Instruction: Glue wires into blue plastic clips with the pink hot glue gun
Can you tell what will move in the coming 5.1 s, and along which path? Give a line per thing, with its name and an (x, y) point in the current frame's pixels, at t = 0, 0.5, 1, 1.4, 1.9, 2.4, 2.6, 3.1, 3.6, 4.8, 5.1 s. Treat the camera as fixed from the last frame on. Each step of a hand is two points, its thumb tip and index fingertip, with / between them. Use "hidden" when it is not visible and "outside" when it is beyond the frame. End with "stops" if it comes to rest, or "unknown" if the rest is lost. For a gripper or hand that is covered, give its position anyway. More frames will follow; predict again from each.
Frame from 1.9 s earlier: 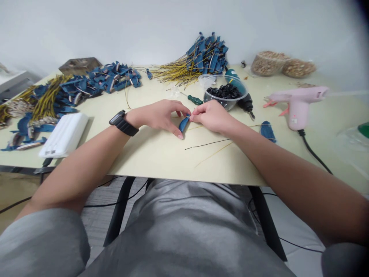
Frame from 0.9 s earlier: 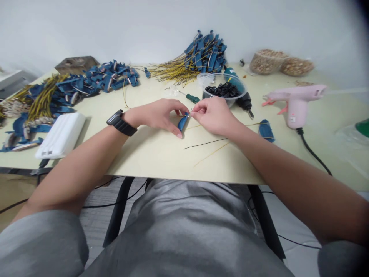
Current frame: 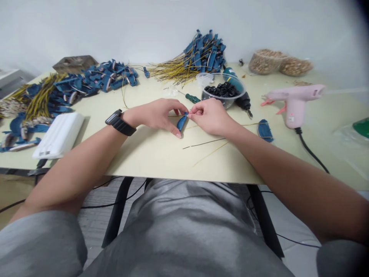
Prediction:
thin yellow wire: (123, 95) (123, 95) (123, 95) (123, 95) (123, 95) (123, 95) (123, 95) (123, 95) (118, 97) (119, 67) (106, 18)
left hand: (185, 137)/(189, 117) (185, 137)/(189, 117) (185, 139)/(189, 116) (185, 138)/(189, 116) (185, 139)/(189, 116) (183, 138)/(189, 114) (182, 138)/(188, 113) (141, 72)/(136, 67) (129, 99)/(122, 96) (134, 74)/(130, 78) (116, 42)/(127, 49)

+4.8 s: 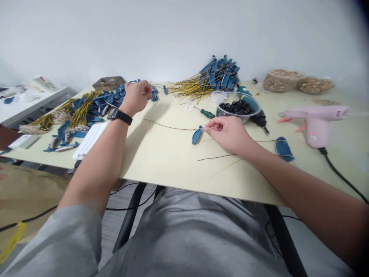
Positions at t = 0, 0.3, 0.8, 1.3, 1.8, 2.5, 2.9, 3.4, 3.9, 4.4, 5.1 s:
thin yellow wire: (152, 91) (158, 67) (197, 110) (175, 130) (164, 139) (162, 138) (163, 138) (165, 140) stops
left hand: (157, 93)/(153, 95) (149, 70)/(156, 74) (182, 108)/(187, 112) (185, 127)/(187, 130) (189, 136)/(189, 140) (187, 138)/(188, 142) (188, 138)/(188, 141) (190, 138)/(191, 141) (189, 139)/(190, 142) (191, 138)/(193, 140) (192, 139)/(190, 141)
right hand: (205, 129)/(205, 132) (206, 128)/(206, 131) (208, 117)/(206, 125) (199, 130)/(202, 133) (199, 135)/(201, 138) (199, 139)/(201, 142) stops

